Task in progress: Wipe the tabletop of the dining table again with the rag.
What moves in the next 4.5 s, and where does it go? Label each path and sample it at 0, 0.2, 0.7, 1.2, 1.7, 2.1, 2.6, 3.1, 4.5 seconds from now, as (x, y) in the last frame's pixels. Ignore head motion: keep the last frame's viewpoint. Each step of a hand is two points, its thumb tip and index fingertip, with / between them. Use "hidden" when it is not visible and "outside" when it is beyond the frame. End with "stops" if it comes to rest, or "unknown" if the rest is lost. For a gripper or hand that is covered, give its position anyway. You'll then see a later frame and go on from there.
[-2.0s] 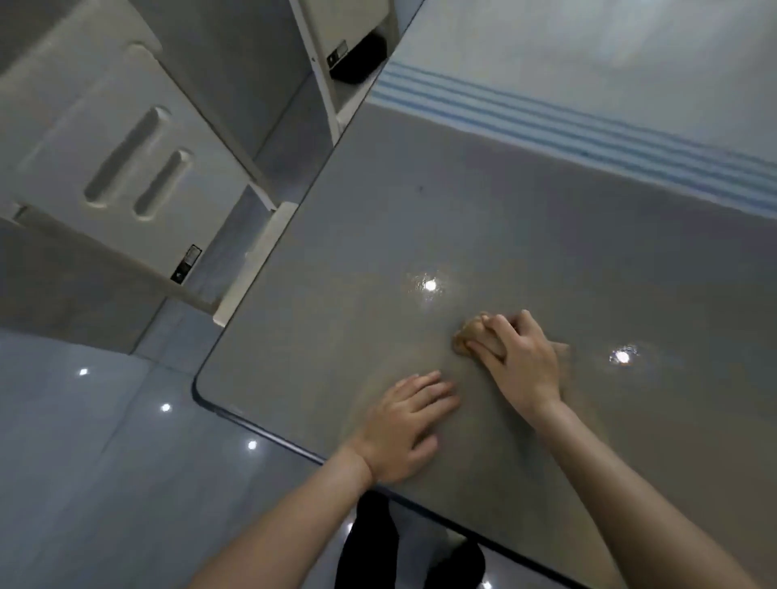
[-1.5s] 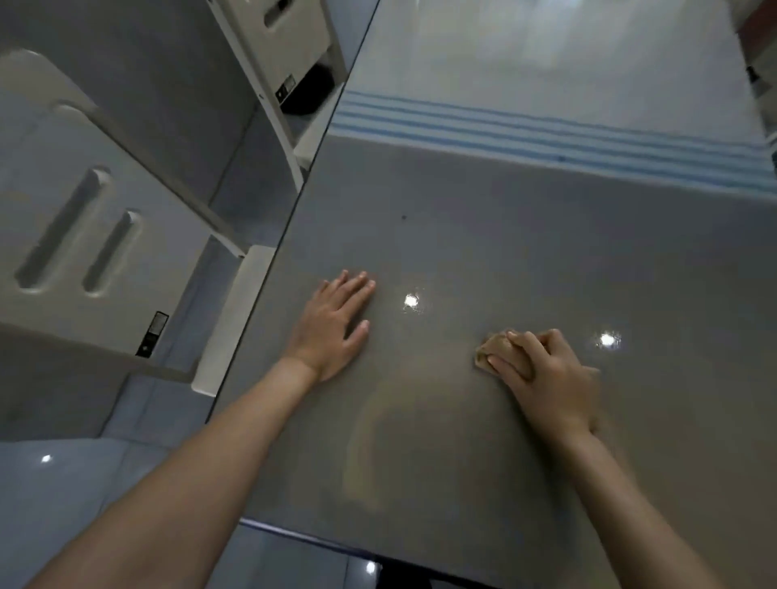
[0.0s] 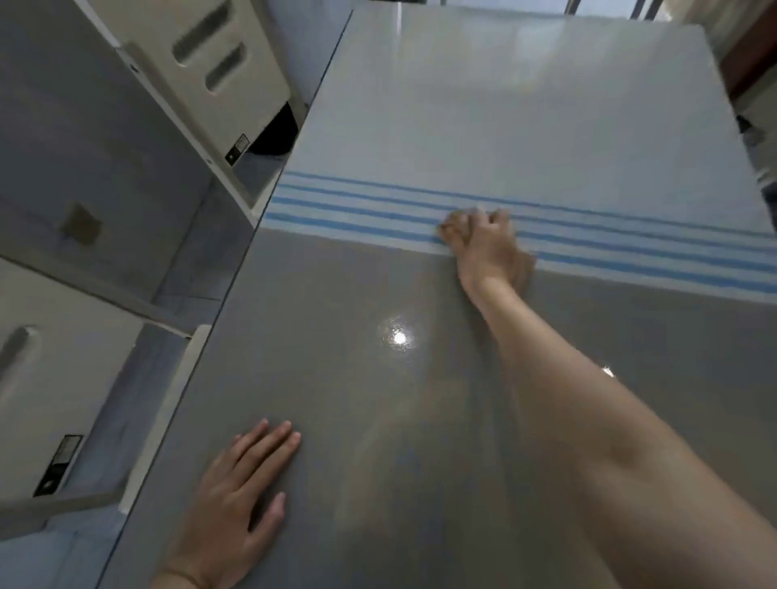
brown cloth rag: (467, 228) (421, 321) (557, 250) (701, 296) (619, 256) (342, 381) (283, 229) (392, 204) outside
left hand: (287, 479)/(297, 432) (288, 483)/(295, 433) (291, 481)/(288, 429) (290, 484)/(288, 429) (290, 486)/(298, 433) (283, 487)/(296, 433) (282, 484)/(291, 429) (283, 488)/(295, 430) outside
right hand: (452, 226)/(473, 224) (409, 327)/(423, 311) (547, 249)/(569, 240) (679, 287)/(703, 292) (603, 251)/(633, 245) (324, 396)/(335, 369) (277, 229)/(291, 212) (383, 208)/(404, 200) outside

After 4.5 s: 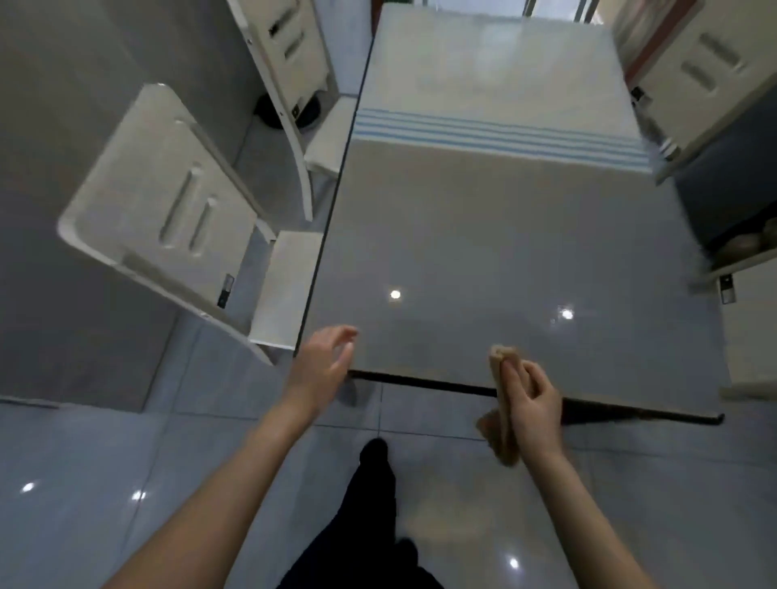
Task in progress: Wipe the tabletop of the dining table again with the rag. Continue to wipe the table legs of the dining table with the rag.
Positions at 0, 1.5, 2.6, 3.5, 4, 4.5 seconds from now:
brown cloth rag: (503, 407) (342, 404) (315, 373) (328, 379) (332, 380) (343, 388)
left hand: (350, 345)/(357, 336) (322, 382)/(330, 372) (313, 401)/(327, 369) (323, 374)/(329, 368) (325, 361)/(325, 367) (324, 377)/(329, 363)
right hand: (503, 366)/(501, 374) (350, 399)/(350, 388) (314, 373)/(318, 373) (330, 379)/(330, 378) (329, 383)/(340, 379) (335, 391)/(346, 385)

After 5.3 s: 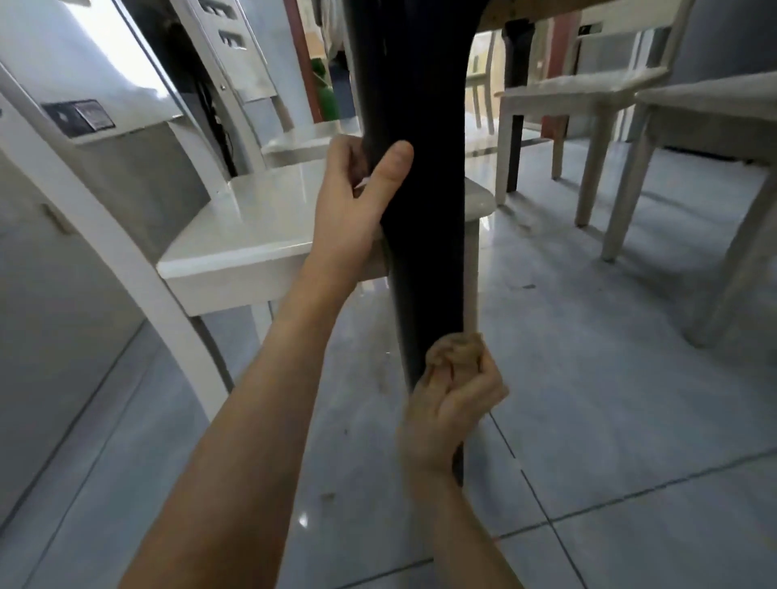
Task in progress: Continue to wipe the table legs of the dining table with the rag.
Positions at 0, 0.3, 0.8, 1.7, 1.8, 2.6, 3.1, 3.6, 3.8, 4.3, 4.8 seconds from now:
brown cloth rag: hidden hidden (425, 486) (459, 349) (459, 411) (458, 424) (460, 381) (463, 289) (462, 377) (465, 294) (464, 362)
left hand: (412, 145)/(391, 156) (398, 148)/(387, 158) (397, 156)/(384, 160) (401, 149)/(387, 154) (400, 149)/(386, 153) (404, 146)/(385, 156) (408, 146)/(388, 156) (402, 150)/(386, 155) (399, 151)/(385, 149) (403, 149)/(389, 156) (391, 222)/(377, 204)

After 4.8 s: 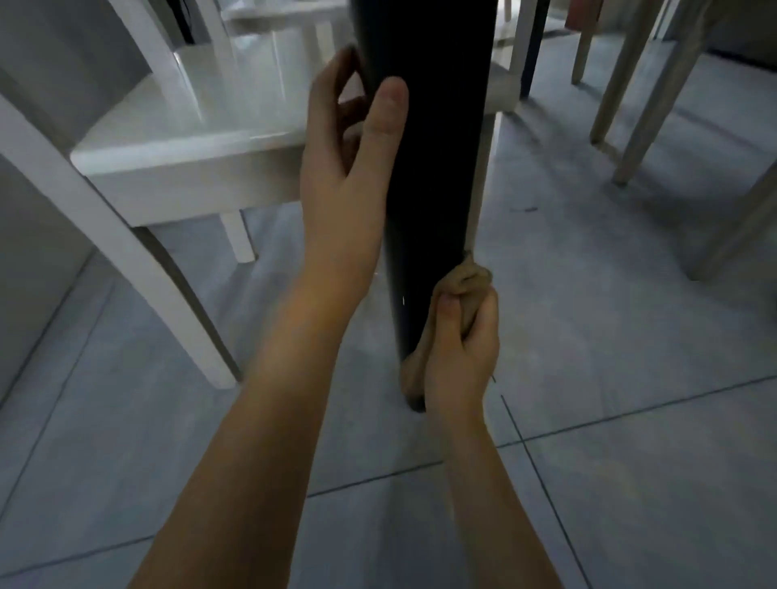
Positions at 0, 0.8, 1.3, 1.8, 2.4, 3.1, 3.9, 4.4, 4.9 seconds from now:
brown cloth rag: (459, 294) hidden hidden hidden hidden hidden outside outside outside

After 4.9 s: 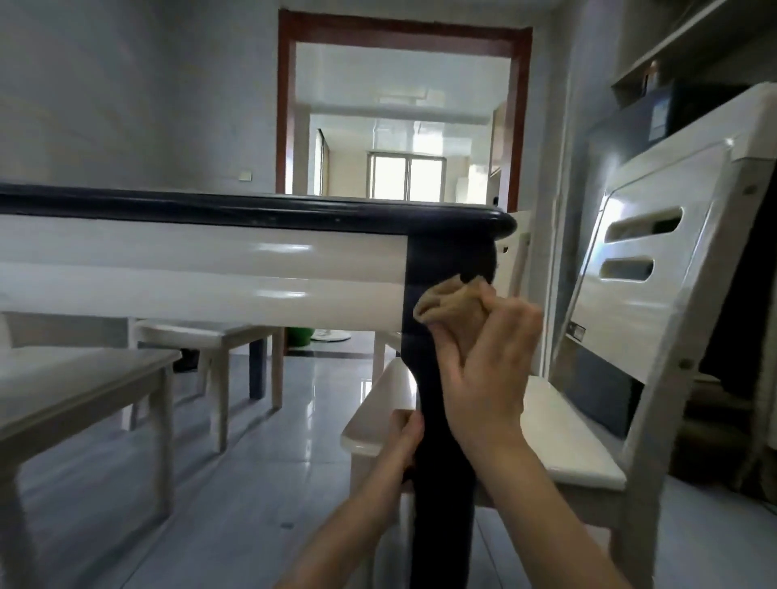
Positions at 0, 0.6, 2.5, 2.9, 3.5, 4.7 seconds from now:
brown cloth rag: (455, 310) (419, 315) hidden hidden outside outside
left hand: (423, 413)/(444, 420) (416, 407)/(420, 419) (421, 417)/(438, 432) stops
right hand: (436, 319)/(479, 297) (417, 323)/(447, 295) unknown

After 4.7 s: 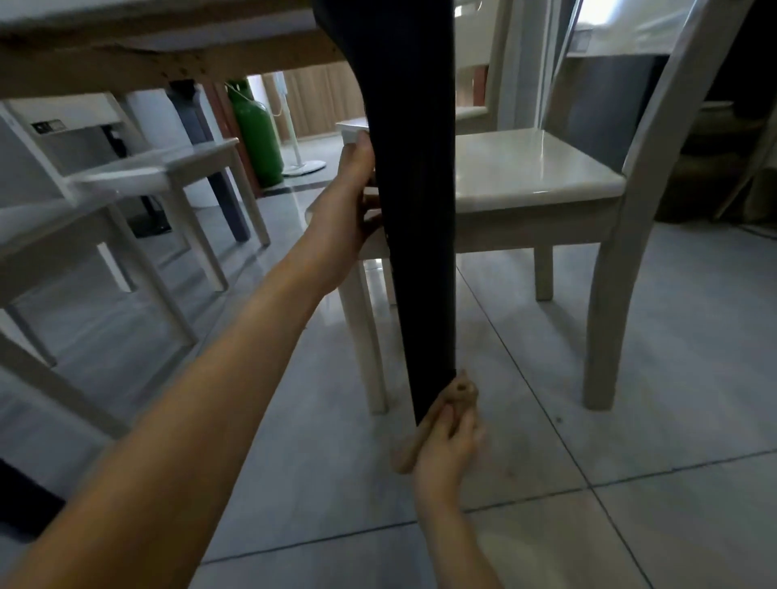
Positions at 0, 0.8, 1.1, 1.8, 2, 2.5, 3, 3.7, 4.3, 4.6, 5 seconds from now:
brown cloth rag: (437, 415) (443, 214) (440, 120) (444, 139) (449, 290) (452, 392) outside hidden hidden outside outside
left hand: (371, 138)/(402, 154) (371, 130)/(400, 140) (375, 118)/(400, 136) (374, 130)/(404, 140) (371, 130)/(395, 140) (376, 288)/(391, 271) unknown
right hand: (449, 406)/(450, 389) (448, 201)/(450, 183) (422, 130)/(468, 86) (428, 141)/(459, 99) (440, 288)/(449, 269) (451, 392)/(469, 373) outside unknown

